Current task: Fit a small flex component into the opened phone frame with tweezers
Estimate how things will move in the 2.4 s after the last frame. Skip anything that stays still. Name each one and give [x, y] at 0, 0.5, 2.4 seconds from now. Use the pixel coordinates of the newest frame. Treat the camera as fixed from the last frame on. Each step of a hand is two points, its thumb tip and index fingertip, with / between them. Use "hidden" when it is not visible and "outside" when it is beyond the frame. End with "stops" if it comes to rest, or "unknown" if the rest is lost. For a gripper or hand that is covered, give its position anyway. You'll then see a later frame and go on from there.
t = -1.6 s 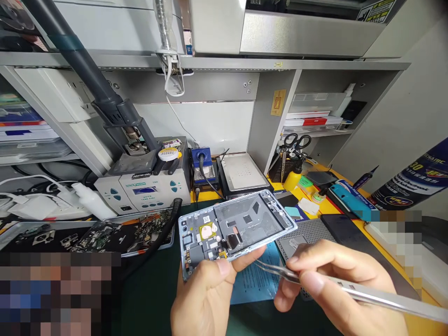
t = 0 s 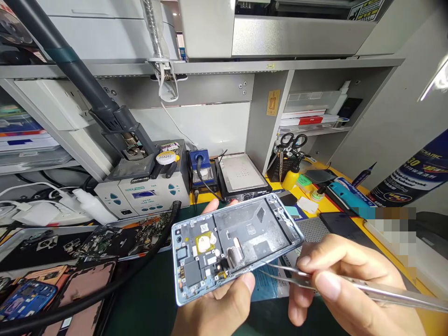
opened light blue phone frame: [234, 245] [229, 256] [241, 254]
curved metal tweezers: [354, 287] [347, 305] [305, 309]
left hand: [243, 259]/[215, 209] [240, 270]/[204, 212] [243, 264]/[222, 216]
right hand: [313, 275]/[307, 282] [294, 296]/[303, 303] [295, 295]/[286, 309]

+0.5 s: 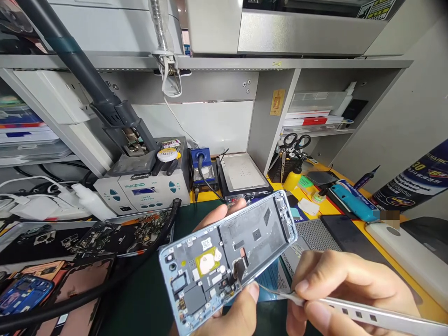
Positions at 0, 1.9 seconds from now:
opened light blue phone frame: [230, 257] [241, 255]
curved metal tweezers: [354, 312] [308, 314]
left hand: [240, 271]/[205, 211] [244, 266]/[223, 216]
right hand: [296, 300]/[307, 309] [297, 299]/[288, 313]

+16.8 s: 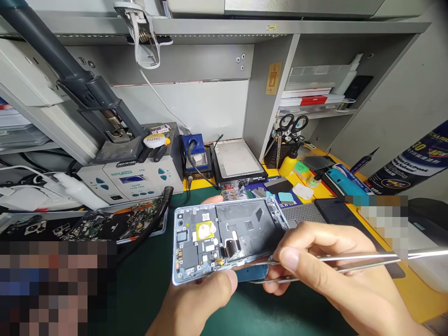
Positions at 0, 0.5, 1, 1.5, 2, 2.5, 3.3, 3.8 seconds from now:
opened light blue phone frame: [230, 237] [226, 233] [218, 227] [219, 230] [219, 232] [219, 229] [245, 269] [243, 255]
curved metal tweezers: [346, 264] [365, 263] [327, 242] [323, 242] [325, 243] [323, 243] [382, 254] [323, 279]
left hand: [225, 258]/[215, 207] [232, 253]/[194, 196] [219, 257]/[189, 193] [217, 260]/[193, 197] [216, 270]/[194, 197] [216, 259]/[194, 196] [232, 276]/[249, 220] [232, 298]/[221, 198]
right hand: [277, 253]/[283, 279] [304, 234]/[315, 294] [281, 218]/[299, 280] [281, 220]/[302, 274] [284, 220]/[308, 275] [282, 219]/[307, 272] [315, 220]/[284, 223] [266, 306]/[258, 219]

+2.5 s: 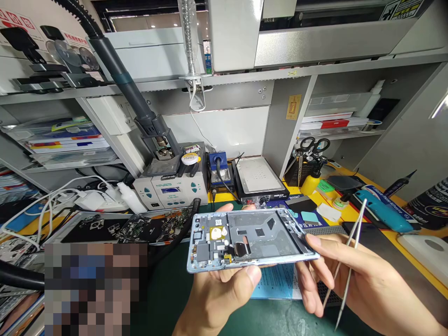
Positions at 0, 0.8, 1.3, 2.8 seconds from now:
opened light blue phone frame: [251, 239] [277, 274] [272, 264] [270, 276]
curved metal tweezers: [348, 261] [405, 275] [351, 298] [339, 296]
left hand: [252, 263]/[228, 209] [267, 277]/[277, 234] [270, 293]/[250, 212] [253, 332]/[259, 223]
right hand: [308, 236]/[334, 288] [339, 238]/[309, 240] [294, 318]/[284, 234] [296, 314]/[296, 245]

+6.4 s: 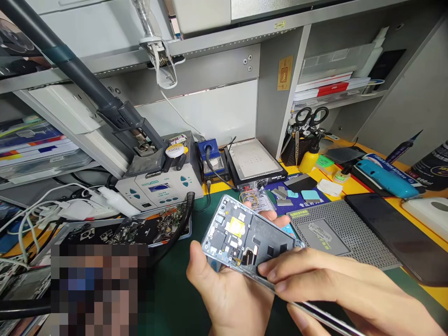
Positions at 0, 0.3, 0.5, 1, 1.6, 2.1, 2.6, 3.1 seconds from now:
left hand: [189, 240]/[253, 214] [195, 235]/[239, 206] [196, 236]/[237, 205] [198, 239]/[230, 206] [198, 246]/[227, 209] [217, 241]/[233, 207] [200, 242]/[226, 210] [195, 242]/[228, 209]

